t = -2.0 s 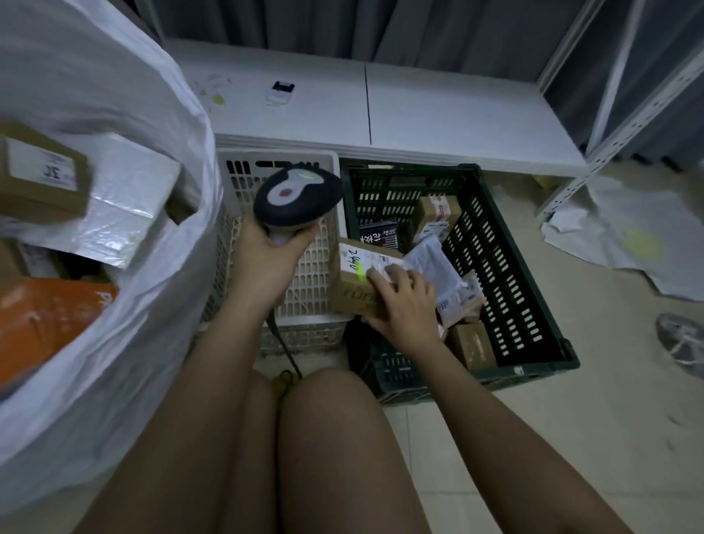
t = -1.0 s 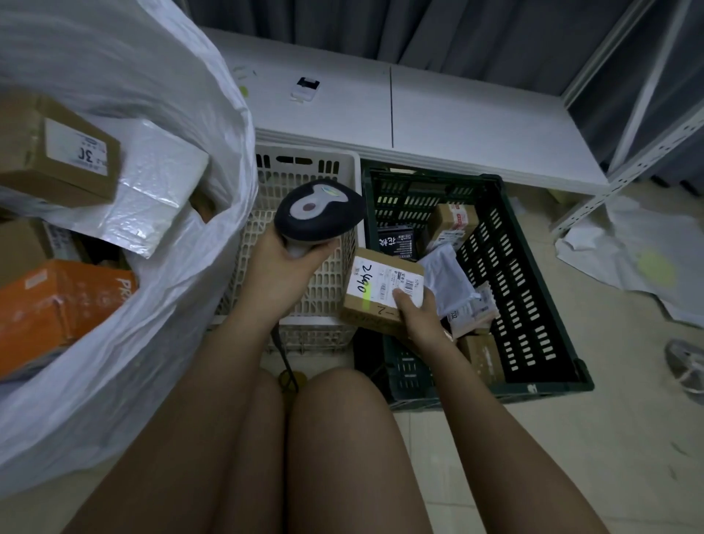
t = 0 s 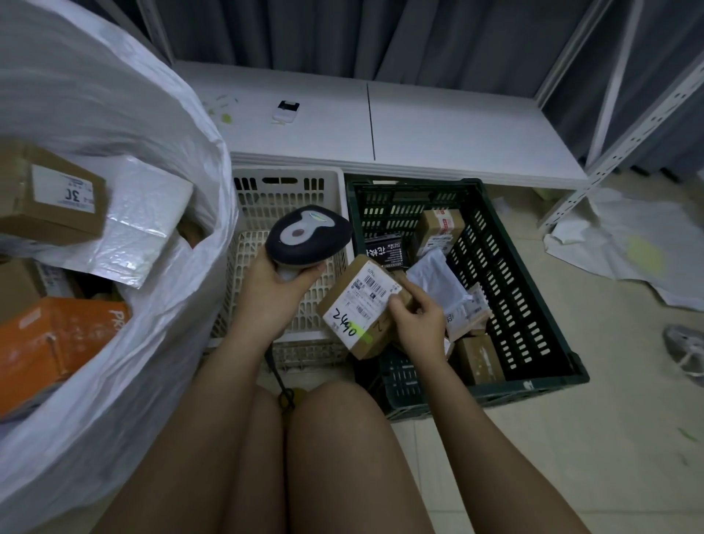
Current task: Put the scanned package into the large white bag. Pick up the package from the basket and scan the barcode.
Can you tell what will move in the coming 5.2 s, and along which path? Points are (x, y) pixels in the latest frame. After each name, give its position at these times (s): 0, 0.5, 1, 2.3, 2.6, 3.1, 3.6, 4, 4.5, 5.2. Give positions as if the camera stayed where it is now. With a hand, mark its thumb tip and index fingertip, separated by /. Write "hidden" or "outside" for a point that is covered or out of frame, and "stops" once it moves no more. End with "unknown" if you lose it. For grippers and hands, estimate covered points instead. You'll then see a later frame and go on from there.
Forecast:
black and gray barcode scanner: (307, 239) (315, 245) (337, 258) (316, 236) (215, 204) outside outside outside (306, 179) (399, 229)
cardboard box marked 2490: (363, 306) (375, 286) (386, 265) (389, 236) (362, 163) (148, 128) (58, 118) (7, 144) stops
left hand: (322, 263)/(302, 230) (328, 269)/(313, 236) (345, 287)/(337, 251) (329, 264)/(311, 227) (243, 246)/(206, 190) outside outside outside (329, 210)/(306, 159) (401, 246)/(400, 227)
right hand: (391, 294)/(395, 277) (386, 300)/(398, 270) (406, 273)/(417, 247) (420, 249)/(434, 214) (404, 182)/(423, 124) (68, 159)/(39, 69) outside outside/(7, 104) (401, 225)/(400, 203) (444, 292)/(465, 275)

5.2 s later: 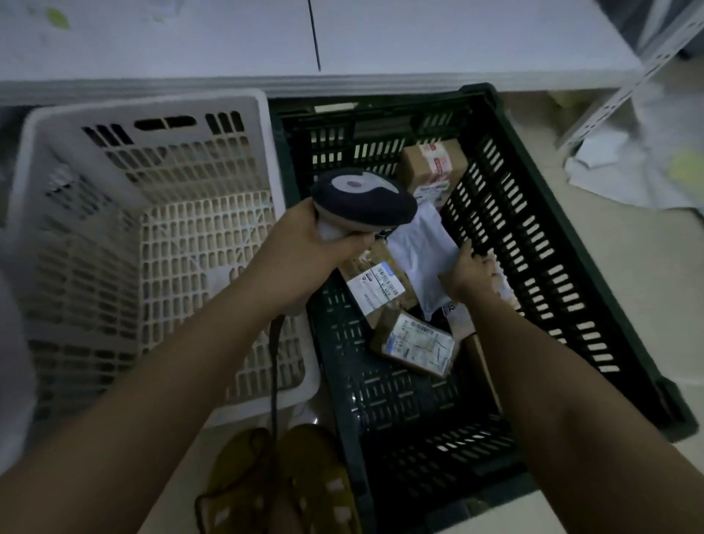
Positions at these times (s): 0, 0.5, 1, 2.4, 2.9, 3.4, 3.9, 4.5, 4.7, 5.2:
black and gray barcode scanner: (361, 204) (257, 215) (131, 294) hidden hidden hidden hidden hidden hidden hidden
gray plastic mailer: (425, 255) (411, 228) (307, 285) (248, 216) hidden hidden outside outside outside outside
left hand: (367, 238)/(363, 199) (278, 254)/(261, 207) (165, 344)/(142, 282) unknown
right hand: (444, 272)/(472, 242) (441, 283)/(454, 237) (324, 319)/(372, 255) unknown

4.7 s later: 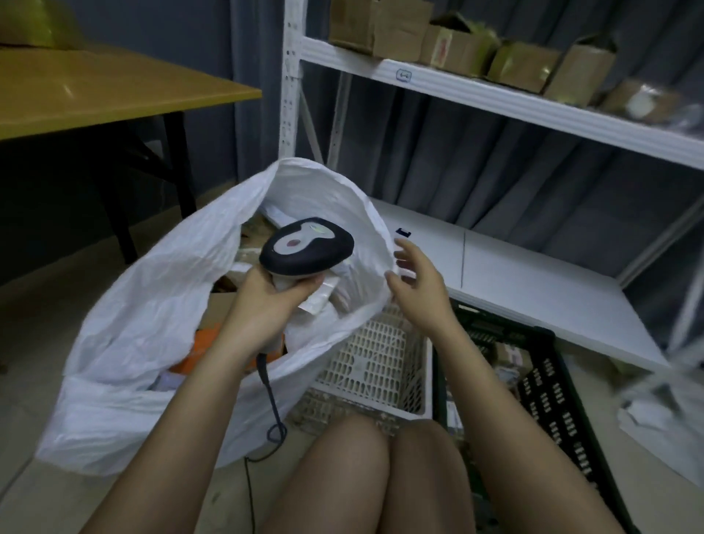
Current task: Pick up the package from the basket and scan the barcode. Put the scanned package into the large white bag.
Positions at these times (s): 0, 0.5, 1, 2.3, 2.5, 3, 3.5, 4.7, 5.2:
black and gray barcode scanner: (305, 251) (474, 322) (453, 345) (473, 308) (511, 283) (561, 209) (497, 220) (460, 206) (491, 251)
John Jeff cardboard box: (464, 420) (464, 420) (460, 408) (494, 358) (543, 324) (625, 244) (570, 253) (549, 231) (549, 240)
left hand: (321, 276)/(310, 245) (479, 342)/(477, 313) (456, 357)/(453, 341) (478, 325)/(474, 305) (517, 308)/(506, 279) (576, 244)/(558, 196) (517, 244)/(490, 212) (486, 229)/(473, 212) (505, 277)/(496, 239)
right hand: (388, 269)/(395, 238) (514, 422)/(514, 415) (452, 423)/(480, 414) (484, 379)/(517, 348) (521, 347)/(567, 310) (600, 307)/(695, 215) (555, 328)/(642, 221) (621, 219)/(641, 186) (596, 234)/(627, 224)

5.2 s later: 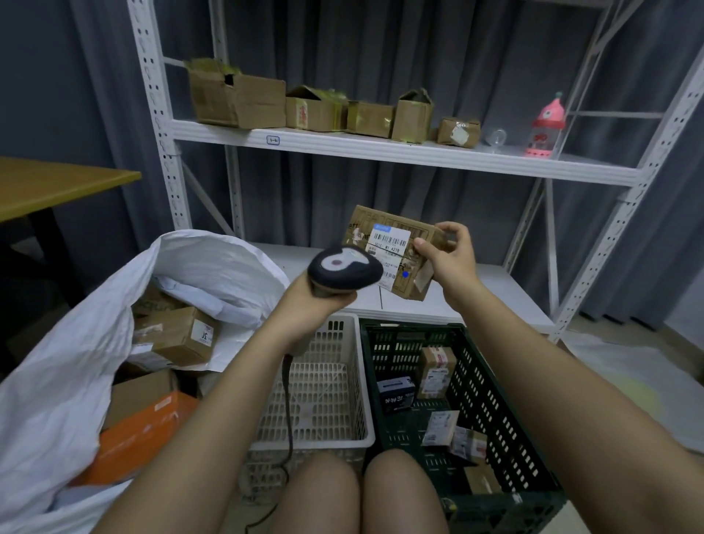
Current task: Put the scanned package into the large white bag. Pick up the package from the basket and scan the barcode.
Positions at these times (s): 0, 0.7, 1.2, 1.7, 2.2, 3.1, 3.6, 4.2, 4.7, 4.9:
black and gray barcode scanner: (342, 272) (340, 290) (310, 282) (123, 292) outside outside outside outside outside (9, 364)
John Jeff cardboard box: (391, 251) (383, 249) (365, 244) (264, 265) (196, 305) (137, 305) (119, 308) (135, 373) (178, 361) (175, 368)
left hand: (356, 289)/(345, 261) (347, 315)/(343, 290) (323, 302)/(314, 286) (151, 305)/(131, 287) (5, 356)/outside outside outside outside (7, 376)/outside (40, 370)/(9, 359)
right hand: (418, 239)/(436, 227) (417, 249)/(433, 235) (401, 244)/(418, 227) (282, 254)/(297, 229) (169, 278)/(198, 266) (132, 269)/(156, 265) (122, 269)/(141, 265) (123, 348)/(141, 326) (211, 376)/(174, 348) (187, 390)/(180, 365)

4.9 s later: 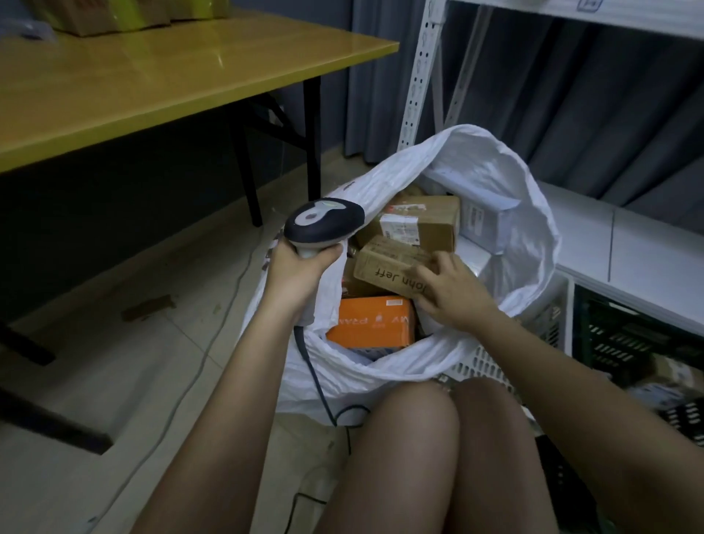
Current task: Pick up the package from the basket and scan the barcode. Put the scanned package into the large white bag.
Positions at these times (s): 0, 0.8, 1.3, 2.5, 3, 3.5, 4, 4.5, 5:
black and gray barcode scanner: (322, 227) (357, 233) (418, 237) (703, 315) (653, 318) (644, 347) (633, 362) (628, 323) (629, 305)
John Jeff cardboard box: (396, 269) (412, 282) stops
narrow cardboard box with white and blue label: hidden hidden hidden (585, 504) (585, 504) (585, 504) (574, 500) (661, 405) (663, 344)
left hand: (345, 242)/(319, 221) (376, 252)/(358, 228) (441, 258)/(425, 228) outside/(698, 306) (659, 339)/(651, 312) (648, 365)/(642, 340) (637, 378)/(630, 354) (641, 341)/(627, 313) (650, 338)/(625, 302)
right hand: (420, 300)/(417, 272) (421, 307)/(419, 292) (470, 283)/(465, 252) (696, 421)/outside (628, 410)/(636, 389) (578, 491)/(582, 459) (567, 504)/(577, 470) (659, 404)/(692, 403) (667, 353)/(659, 330)

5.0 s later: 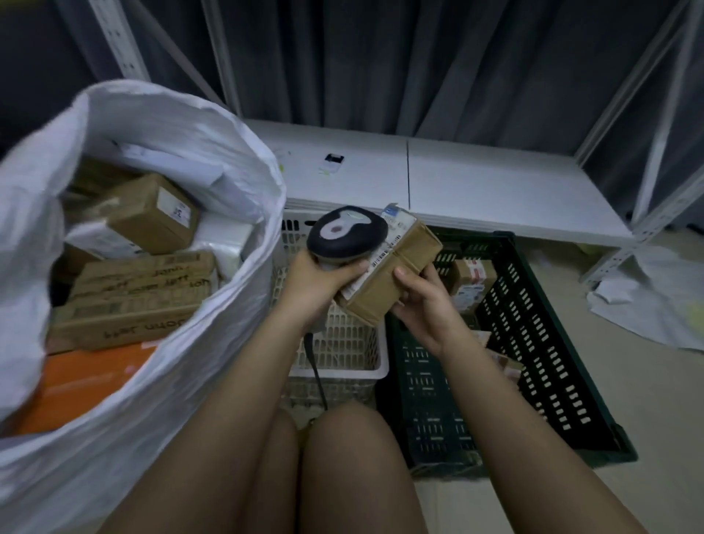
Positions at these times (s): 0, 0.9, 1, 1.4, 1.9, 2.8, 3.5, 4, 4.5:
black and gray barcode scanner: (345, 238) (331, 222) (335, 225) (346, 257) (357, 261) (68, 202) outside (76, 230) (309, 216)
narrow cardboard box with white and blue label: (388, 265) (373, 255) (377, 257) (398, 268) (397, 266) (232, 141) (176, 265) (210, 265) (210, 265)
left hand: (368, 266)/(347, 235) (351, 250)/(331, 219) (356, 251)/(338, 223) (361, 278)/(345, 250) (369, 286)/(359, 257) (108, 232)/(74, 191) outside (118, 257)/(75, 211) (328, 247)/(313, 209)
right hand: (394, 273)/(396, 249) (381, 271)/(394, 246) (381, 281)/(400, 247) (390, 291)/(420, 265) (385, 290)/(414, 261) (209, 177)/(292, 97) (170, 256)/(173, 244) (234, 223)/(221, 221) (383, 243)/(373, 238)

